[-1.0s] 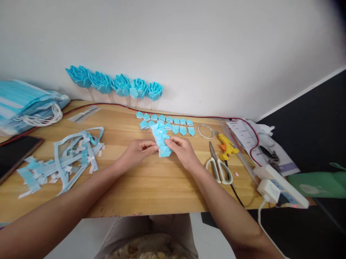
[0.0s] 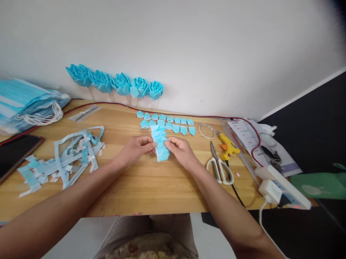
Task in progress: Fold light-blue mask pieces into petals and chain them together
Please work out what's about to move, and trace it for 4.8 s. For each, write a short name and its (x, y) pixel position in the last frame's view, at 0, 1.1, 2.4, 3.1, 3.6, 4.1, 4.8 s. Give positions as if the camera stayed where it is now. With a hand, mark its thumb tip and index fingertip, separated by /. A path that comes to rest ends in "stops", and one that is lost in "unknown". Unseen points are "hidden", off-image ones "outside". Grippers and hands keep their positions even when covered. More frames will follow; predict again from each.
chain of light-blue folded petals: (161, 144) (162, 149) (162, 150) (163, 150) (165, 156) (171, 156) (164, 155)
left hand: (158, 144)/(154, 150) (158, 143)/(153, 151) (158, 144)/(153, 151) (158, 140)/(157, 143) (160, 145)/(155, 149) (159, 147)/(155, 151) (158, 144)/(155, 147)
right hand: (165, 141)/(170, 150) (162, 149)/(161, 145) (162, 144)/(164, 149) (166, 140)/(166, 145) (165, 140)/(166, 147) (169, 138)/(167, 145) (175, 134)/(169, 145)

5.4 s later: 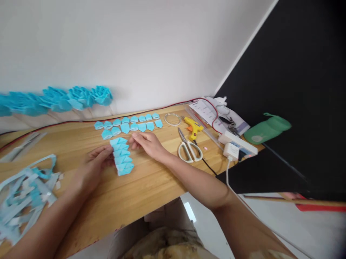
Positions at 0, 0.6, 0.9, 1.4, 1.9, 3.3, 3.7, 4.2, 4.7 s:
wooden chopstick: hidden hidden hidden hidden hidden (106, 136) (107, 133) (114, 131) (116, 125)
wooden chopstick: hidden hidden hidden hidden hidden (112, 136) (114, 133) (119, 132) (125, 126)
clear plastic chopstick wrapper: hidden hidden hidden hidden hidden (115, 136) (115, 137) (114, 144) (108, 150)
left hand: (116, 148)/(120, 149) (115, 147)/(116, 154) (115, 147)/(117, 154) (117, 146)/(118, 155) (116, 147)/(118, 154) (101, 142)/(116, 138) (110, 146)/(119, 151) (112, 146)/(118, 151) (105, 149)/(114, 158)
right hand: (133, 133)/(129, 143) (137, 123)/(134, 133) (169, 88)/(167, 94) (189, 101)/(192, 104) (196, 103)/(195, 105) (105, 106)/(110, 111) (111, 115)/(107, 128) (109, 138)/(101, 146) (138, 102)/(133, 109)

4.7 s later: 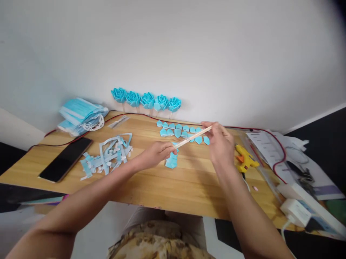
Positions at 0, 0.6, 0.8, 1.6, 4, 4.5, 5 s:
chain of light-blue folded petals: (172, 159) (172, 159) (172, 159) (172, 159) (172, 159) (177, 155) (177, 154)
wooden chopstick: (194, 135) (209, 139) (193, 153) (194, 154) (161, 173) stops
wooden chopstick: (195, 137) (209, 140) (195, 155) (197, 158) (215, 144) (210, 152) (190, 157)
clear plastic chopstick wrapper: (172, 147) (105, 143) (124, 132) hidden hidden hidden hidden
left hand: (175, 147)/(175, 155) (105, 144)/(105, 147) (112, 150)/(112, 144) (192, 165)/(194, 168) unknown
right hand: (215, 123)/(205, 126) (235, 122)/(226, 128) (213, 129)/(208, 132) (210, 132)/(205, 135) (203, 136)/(196, 138) (194, 138)/(188, 139) (183, 148)/(182, 145)

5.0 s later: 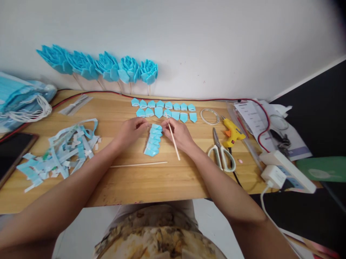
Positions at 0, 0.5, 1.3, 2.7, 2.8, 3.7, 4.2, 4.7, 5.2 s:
chain of light-blue folded petals: (154, 140) (155, 133) (149, 127) (153, 130) (153, 130) (151, 128) (155, 128) (158, 135) (157, 137)
wooden chopstick: (174, 140) (181, 138) (194, 125) (191, 127) (192, 127) (194, 126) (183, 131) (179, 132) (189, 112)
left hand: (149, 123)/(149, 129) (154, 126)/(157, 130) (149, 119)/(145, 126) (151, 120)/(150, 127) (152, 121)/(152, 125) (149, 123)/(151, 122) (152, 124)/(153, 121) (155, 134)/(159, 122) (149, 125)/(152, 117)
right hand: (165, 129)/(163, 127) (168, 125)/(168, 122) (191, 112)/(170, 128) (176, 116)/(164, 131) (177, 116)/(164, 131) (184, 113)/(169, 125) (166, 126)/(165, 112) (164, 131)/(160, 116) (170, 121)/(164, 122)

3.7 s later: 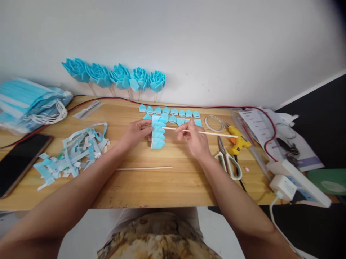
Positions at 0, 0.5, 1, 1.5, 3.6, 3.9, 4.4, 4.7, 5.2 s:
chain of light-blue folded petals: (158, 133) (161, 133) (164, 140) (163, 142) (163, 142) (163, 142) (163, 142) (164, 143) (148, 140)
wooden chopstick: (143, 168) (143, 168) (143, 168) (143, 168) (171, 174) (187, 166) (181, 168) stops
wooden chopstick: (200, 132) (189, 137) (184, 138) (195, 119) (171, 174) (187, 167) (179, 170) stops
left hand: (156, 128)/(157, 127) (159, 129)/(159, 127) (162, 139)/(165, 128) (156, 130)/(159, 123) (155, 180)/(160, 179) (179, 174)/(182, 173) (155, 123)/(155, 122) (163, 126)/(159, 129) (139, 125)/(138, 128)
right hand: (190, 119)/(175, 130) (172, 132)/(171, 118) (170, 137)/(167, 122) (176, 127)/(170, 127) (178, 132)/(173, 141) (193, 120)/(183, 127) (178, 133)/(176, 137) stops

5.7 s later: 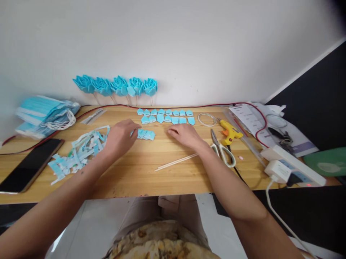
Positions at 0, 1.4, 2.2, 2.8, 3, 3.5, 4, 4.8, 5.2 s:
chain of light-blue folded petals: (144, 134) (139, 133) (153, 122) (155, 120) (154, 120) (153, 121) (152, 119) (155, 122) (151, 122)
left hand: (136, 129)/(140, 128) (139, 144)/(144, 145) (154, 130)/(150, 139) (157, 130)/(155, 137) (156, 131)/(154, 137) (153, 127)/(151, 134) (152, 126)/(149, 133) (153, 126)/(153, 135) (152, 125)/(150, 131)
right hand: (169, 131)/(169, 134) (151, 130)/(148, 132) (162, 127)/(162, 128) (159, 126)/(165, 133) (160, 126)/(168, 133) (163, 122)/(164, 133) (156, 133)/(164, 138) (160, 127)/(167, 134) (160, 126)/(164, 136)

